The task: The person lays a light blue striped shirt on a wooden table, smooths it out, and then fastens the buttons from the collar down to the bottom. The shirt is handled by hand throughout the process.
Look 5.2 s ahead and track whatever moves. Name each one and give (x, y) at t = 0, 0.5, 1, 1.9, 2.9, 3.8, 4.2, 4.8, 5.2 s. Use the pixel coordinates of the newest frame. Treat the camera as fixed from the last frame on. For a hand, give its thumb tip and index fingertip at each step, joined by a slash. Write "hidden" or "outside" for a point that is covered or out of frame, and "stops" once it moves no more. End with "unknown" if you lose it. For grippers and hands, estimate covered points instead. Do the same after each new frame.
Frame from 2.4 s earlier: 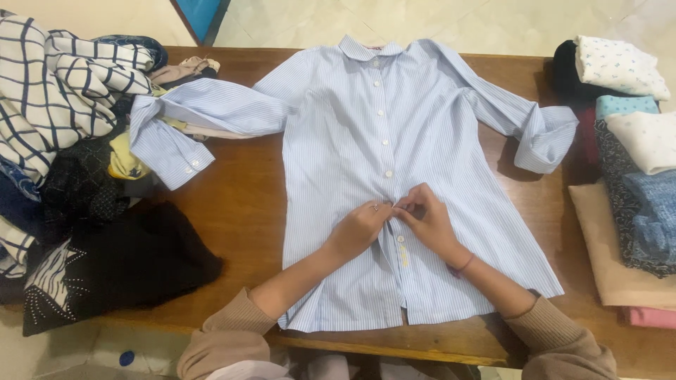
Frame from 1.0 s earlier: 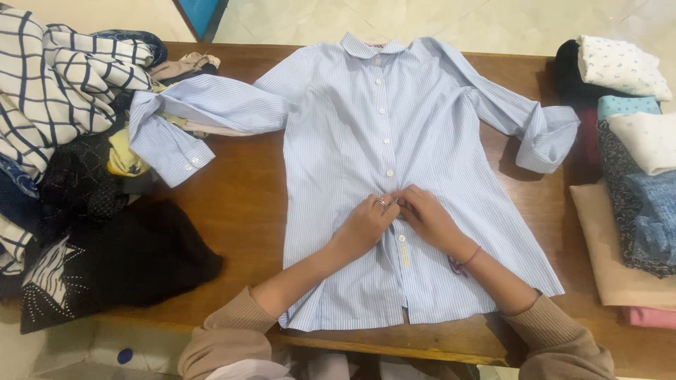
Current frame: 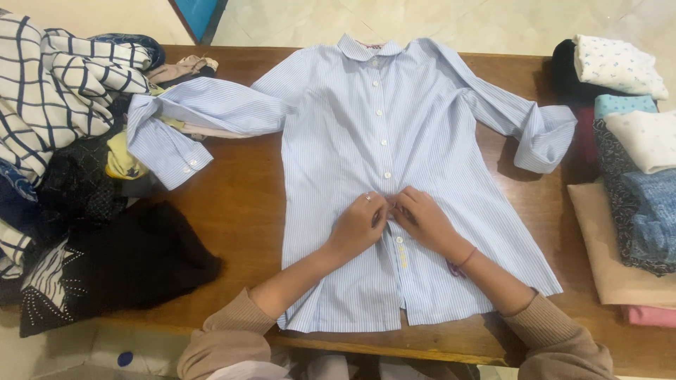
left hand: (382, 213)/(382, 213) (385, 215)/(382, 212) (385, 214)/(380, 211) (385, 212)/(381, 213) (391, 215)/(383, 215) (380, 250)/(382, 227) (389, 255)/(384, 246) (391, 259)/(383, 255) (384, 257)/(381, 251)
right hand: (392, 213)/(399, 211) (391, 216)/(394, 209) (392, 216)/(394, 210) (393, 214)/(392, 210) (403, 218)/(400, 215) (400, 257)/(401, 245) (405, 258)/(409, 251) (402, 253)/(404, 244) (410, 244)/(408, 239)

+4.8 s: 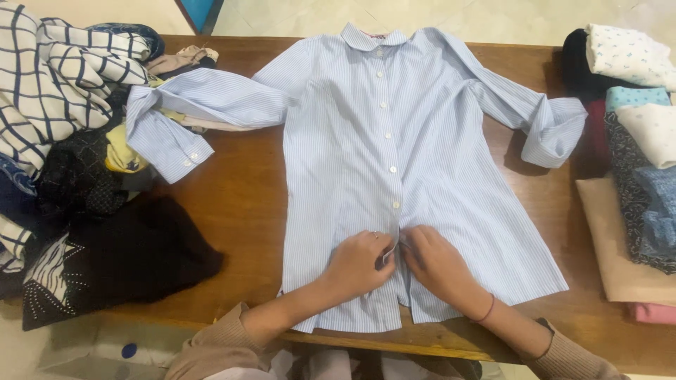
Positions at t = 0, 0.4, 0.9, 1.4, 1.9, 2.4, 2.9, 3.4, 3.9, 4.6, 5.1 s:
left hand: (393, 257)/(385, 253) (386, 254)/(383, 248) (394, 252)/(390, 246) (396, 250)/(394, 246) (394, 250)/(384, 239) (393, 246)/(387, 241) (389, 248)/(391, 242) (386, 252)/(394, 248) (380, 247)/(389, 249) (383, 240)/(388, 239) (382, 243)/(388, 240)
right hand: (404, 251)/(407, 241) (412, 241)/(410, 236) (411, 245)/(405, 239) (401, 253)/(401, 244) (395, 251)/(402, 240) (395, 246)/(409, 237) (396, 247)/(413, 231) (398, 246)/(408, 227) (401, 251)/(401, 217) (406, 240)/(402, 239) (403, 241)/(401, 242)

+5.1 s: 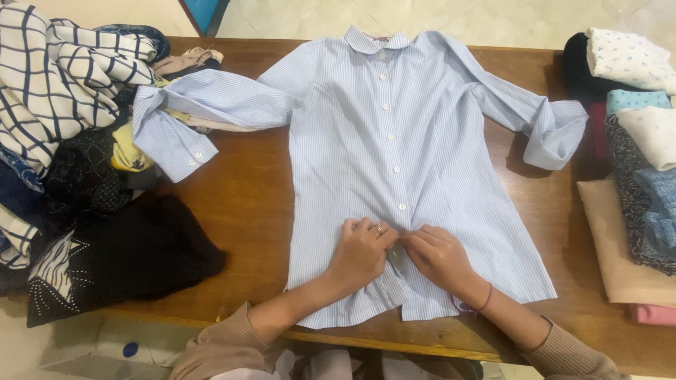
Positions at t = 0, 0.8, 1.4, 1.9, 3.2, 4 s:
light blue striped shirt: (396, 175) (396, 176) (396, 177) (395, 176) (380, 285) (349, 277)
left hand: (384, 244)/(391, 240) (391, 242)/(387, 236) (392, 242)/(390, 236) (395, 245)/(392, 240) (377, 315)/(397, 313) (334, 219)/(311, 167)
right hand: (406, 242)/(404, 243) (406, 241)/(400, 237) (407, 241)/(401, 239) (408, 239)/(401, 239) (428, 311)/(410, 318) (378, 310)/(372, 293)

